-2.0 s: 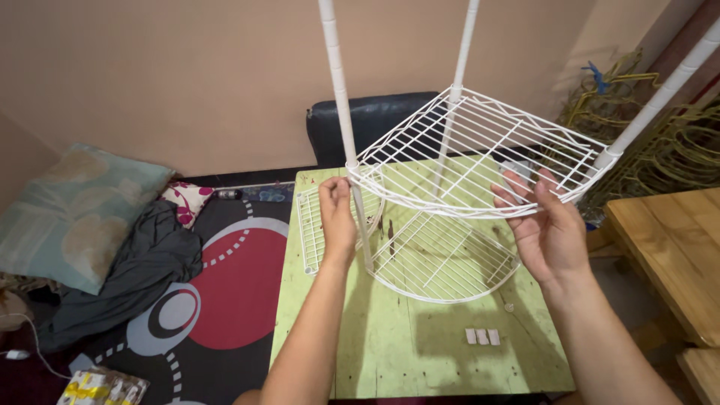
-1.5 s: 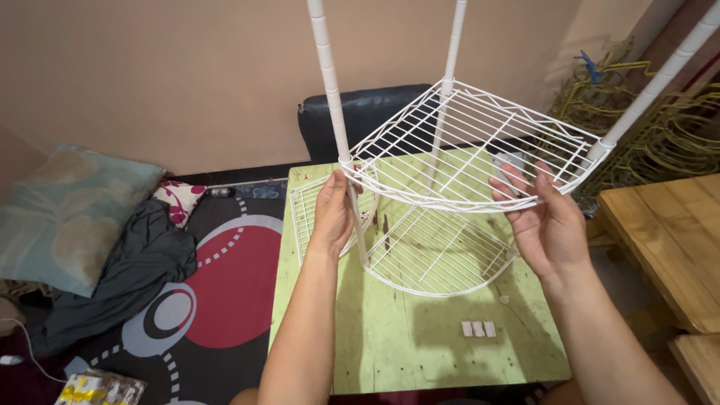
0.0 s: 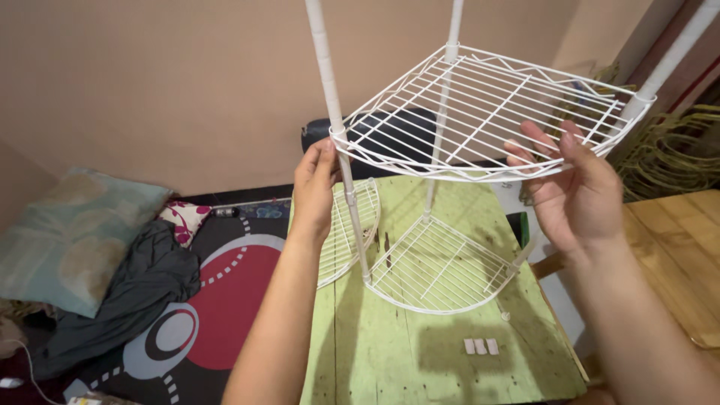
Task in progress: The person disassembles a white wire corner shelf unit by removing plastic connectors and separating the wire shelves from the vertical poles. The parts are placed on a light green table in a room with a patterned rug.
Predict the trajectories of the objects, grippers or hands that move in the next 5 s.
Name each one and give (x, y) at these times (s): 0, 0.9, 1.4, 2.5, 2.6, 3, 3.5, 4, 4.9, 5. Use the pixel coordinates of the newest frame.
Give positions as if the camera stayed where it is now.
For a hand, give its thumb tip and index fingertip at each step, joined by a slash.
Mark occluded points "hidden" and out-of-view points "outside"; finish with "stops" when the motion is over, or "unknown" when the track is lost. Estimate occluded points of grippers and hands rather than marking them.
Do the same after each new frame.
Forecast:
white wire corner shelf: (484, 116) outside outside (202, 127) (223, 146) (276, 195) (324, 224) (341, 238) (333, 237) (326, 239)
left hand: (328, 141)/(344, 142) outside outside (81, 209)/(119, 223) (104, 219)/(150, 238) (224, 265)/(238, 283) (306, 265)/(316, 272) (322, 270)/(330, 279) (314, 278)/(310, 288) (313, 280)/(307, 289)
right hand: (569, 136)/(560, 125) outside outside (267, 48)/(254, 50) (270, 77)/(261, 63) (305, 190)/(320, 167) (427, 255)/(429, 249) (440, 325)/(440, 319) (443, 351)/(444, 345) (442, 353)/(444, 346)

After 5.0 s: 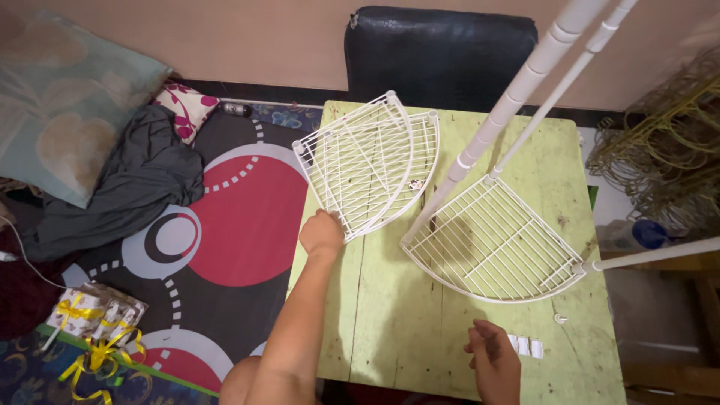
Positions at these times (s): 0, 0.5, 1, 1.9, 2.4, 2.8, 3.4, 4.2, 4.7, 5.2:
white wire corner shelf: (358, 164) (366, 165) (389, 168) (382, 162) (393, 169) stops
white wire shelf base with three poles: (493, 243) (493, 243) (493, 243) (493, 243) (493, 243) (493, 243) (515, 265) (525, 290) (529, 298) (586, 354)
white plastic sleeve connector: (458, 171) (458, 171) (458, 171) (458, 171) (458, 171) (458, 171) (474, 229) (495, 289) (495, 287) (496, 302)
left hand: (334, 212)/(325, 221) (331, 208)/(330, 216) (343, 205)/(334, 204) (338, 207)/(326, 194) (383, 221)/(374, 202) (455, 203)/(438, 156) (463, 230)/(457, 197) (480, 278)/(473, 250) (471, 278)/(476, 247) (473, 292)/(475, 252)
right hand: (474, 334)/(475, 324) (479, 348)/(483, 337) (483, 357)/(487, 346) (488, 361)/(493, 348) (500, 317)/(503, 301) (467, 322)/(470, 298) (479, 327)/(476, 308) (492, 356)/(489, 333) (487, 348)/(489, 325) (491, 289)/(503, 256)

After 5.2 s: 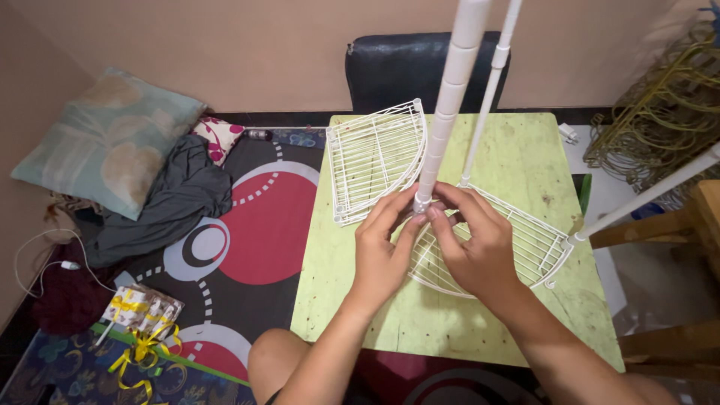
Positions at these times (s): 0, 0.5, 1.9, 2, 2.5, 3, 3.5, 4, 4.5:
white plastic sleeve connector: (422, 204) (422, 205) (433, 204) (434, 205) (446, 212) (452, 224) (458, 252) (438, 299) (474, 345)
left hand: (421, 217)/(418, 185) (418, 218)/(418, 192) (420, 215)/(424, 193) (422, 213)/(426, 191) (417, 203)/(436, 192) (418, 198)/(448, 195) (390, 208)/(407, 198) (425, 299)/(433, 295) (470, 343)/(473, 346)
right hand: (431, 210)/(435, 183) (425, 210)/(428, 190) (443, 214)/(440, 193) (444, 214)/(441, 194) (456, 219)/(451, 203) (463, 230)/(455, 215) (471, 252)/(460, 238) (448, 305)/(450, 292) (479, 345)/(479, 337)

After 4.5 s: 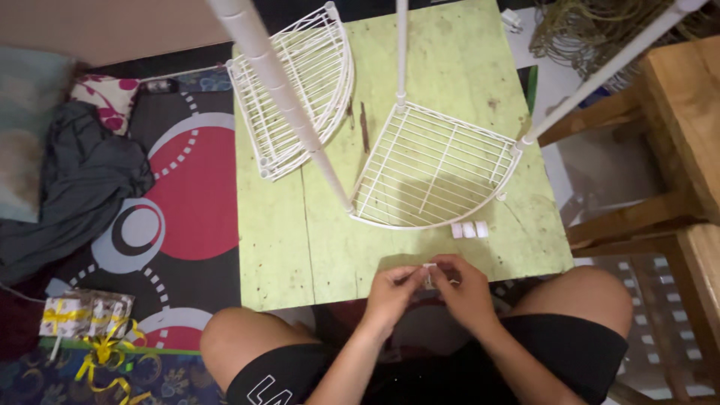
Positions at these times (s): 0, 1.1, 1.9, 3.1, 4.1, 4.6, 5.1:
white plastic sleeve connector: (429, 272) (489, 230) stops
white plastic sleeve connector: hidden outside outside outside outside (683, 13) (624, 80)
left hand: (425, 271)/(429, 272) (421, 272)/(424, 266) (476, 190)/(474, 172) (651, 7)/outside (664, 2)/outside outside (585, 80)/(597, 64)
right hand: (434, 269)/(434, 261) (501, 228)/(504, 220) (655, 75)/(710, 31) outside (691, 6)/outside (683, 22)/(704, 4) (642, 81)/(636, 67)

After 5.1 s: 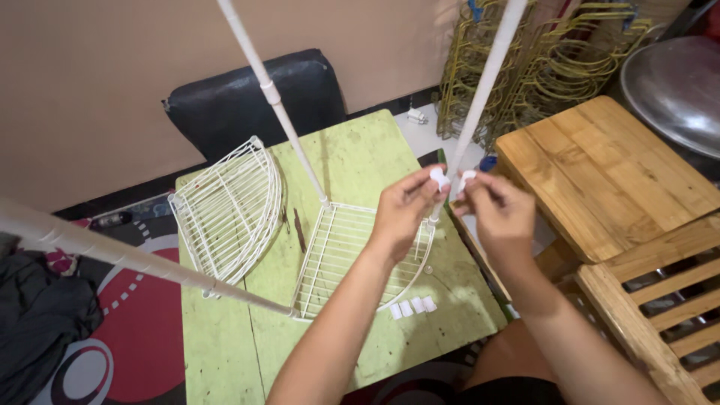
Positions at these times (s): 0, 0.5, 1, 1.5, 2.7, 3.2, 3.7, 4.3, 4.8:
white plastic sleeve connector: (464, 178) (406, 261) (442, 296) (440, 305) hidden (436, 310) stops
white plastic sleeve connector: (270, 92) (270, 92) (270, 92) (270, 92) (270, 92) (270, 92) (272, 107) (265, 106) (271, 103)
left hand: (435, 183)/(443, 169) (403, 269)/(407, 256) (393, 323)/(395, 313) (378, 353)/(381, 338) (232, 353)/(239, 350) (231, 150)/(220, 125) (270, 106)/(270, 82) (266, 107)/(262, 89) (250, 108)/(238, 93)
right hand: (469, 181)/(463, 171) (413, 266)/(415, 253) (446, 298)/(452, 292) (444, 306)/(447, 299) (376, 296)/(375, 277) (277, 140)/(287, 115) (273, 116)/(279, 104) (268, 115)/(271, 102) (272, 112)/(278, 101)

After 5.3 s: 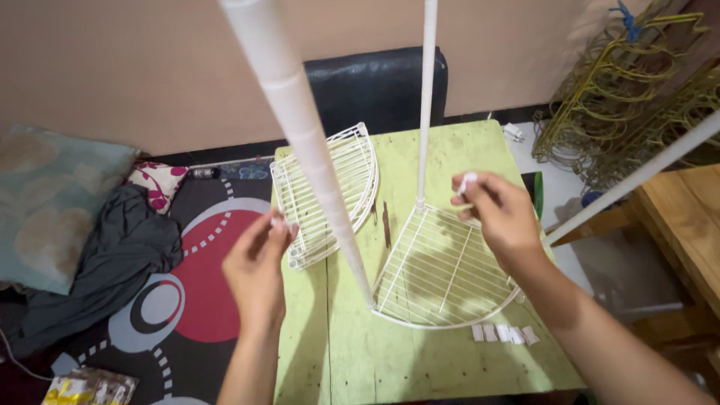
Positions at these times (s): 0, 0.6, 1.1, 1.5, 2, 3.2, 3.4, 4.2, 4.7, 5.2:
white plastic sleeve connector: (467, 183) (432, 351) (479, 357) (555, 326) (543, 329) stops
left hand: (280, 226)/(275, 213) (425, 360)/(423, 337) (469, 370)/(465, 348) (459, 348)/(454, 331) (452, 351)/(447, 337) (354, 318)/(343, 291) (357, 314)/(350, 288) (365, 303)/(365, 290) stops
right hand: (468, 183)/(456, 181) (447, 355)/(444, 341) (483, 361)/(484, 346) (556, 327)/(562, 322) (543, 330)/(548, 323) (464, 324)/(465, 307) (433, 328)/(433, 312) (374, 302)/(368, 290) (373, 308)/(368, 288) (370, 303)/(367, 286)

